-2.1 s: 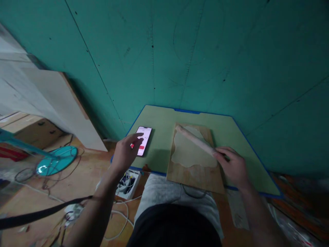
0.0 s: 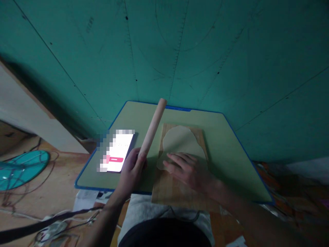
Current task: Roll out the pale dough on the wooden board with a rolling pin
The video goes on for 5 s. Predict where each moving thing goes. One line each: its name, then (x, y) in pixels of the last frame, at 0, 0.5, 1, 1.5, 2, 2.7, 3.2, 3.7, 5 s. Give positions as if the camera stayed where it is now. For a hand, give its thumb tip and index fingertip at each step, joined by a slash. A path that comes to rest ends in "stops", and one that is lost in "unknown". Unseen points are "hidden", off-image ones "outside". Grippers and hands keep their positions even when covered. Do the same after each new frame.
wooden rolling pin: (151, 134) (151, 138) (149, 136) (153, 141) stops
pale dough sheet: (181, 149) (181, 146) (189, 144) (188, 160) (184, 159) (179, 177) (184, 163) (183, 160) (184, 157)
left hand: (145, 152)/(145, 156) (146, 152)/(146, 150) (145, 152)/(145, 145) (147, 155)/(150, 150) (148, 155)/(150, 149) (149, 156)/(151, 147) (149, 156)/(151, 146) (148, 156)/(151, 146) (147, 156)/(149, 147)
right hand: (170, 170)/(163, 163) (182, 161)/(173, 158) (195, 139)/(191, 143) (192, 133)/(200, 141) (187, 132)/(185, 130) (166, 183)/(162, 158) (172, 164)/(177, 145) (174, 165)/(183, 147) (174, 160)/(176, 143)

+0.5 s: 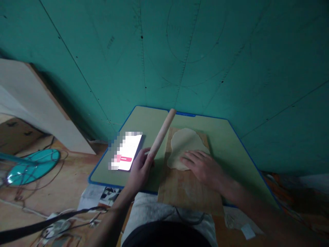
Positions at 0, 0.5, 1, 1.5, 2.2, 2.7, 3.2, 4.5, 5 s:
pale dough sheet: (186, 150) (195, 147) (193, 163) (189, 163) (184, 179) (188, 166) (187, 164) (189, 161) (191, 176)
right hand: (187, 164)/(178, 161) (200, 143)/(196, 147) (197, 137)/(205, 145) (193, 136)/(190, 135) (171, 185)/(168, 160) (178, 166)/(182, 149) (179, 167)/(188, 150) (179, 163)/(181, 146) (179, 176)/(177, 152)

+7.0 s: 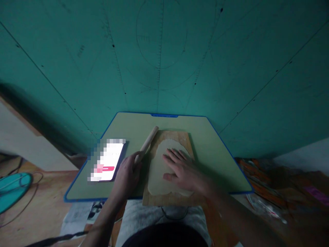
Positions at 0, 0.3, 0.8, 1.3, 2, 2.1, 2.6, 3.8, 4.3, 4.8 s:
wooden rolling pin: (145, 145) (146, 145) (146, 145) (146, 145) (170, 174) (170, 172) (172, 162) (162, 159) (160, 158) (159, 155)
left hand: (139, 163)/(141, 155) (139, 163)/(141, 155) (139, 162)/(141, 155) (139, 163)/(141, 155) (151, 179)/(160, 173) (150, 176)/(159, 168) (163, 163)/(162, 150) (153, 169)/(141, 146) (153, 170)/(137, 145) (154, 170)/(138, 145)
right hand: (161, 177)/(161, 156) (160, 188)/(159, 165) (172, 166)/(170, 167) (170, 167)/(169, 168) (192, 162)/(188, 156) (189, 162)/(184, 155) (186, 143)/(181, 141) (169, 150)/(167, 144) (168, 153)/(166, 147) (168, 152)/(164, 144)

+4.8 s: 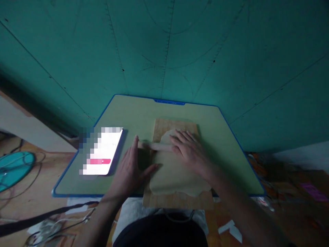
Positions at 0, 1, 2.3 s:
right hand: (172, 145)/(168, 135) (184, 150)/(174, 146) (180, 152)/(173, 142)

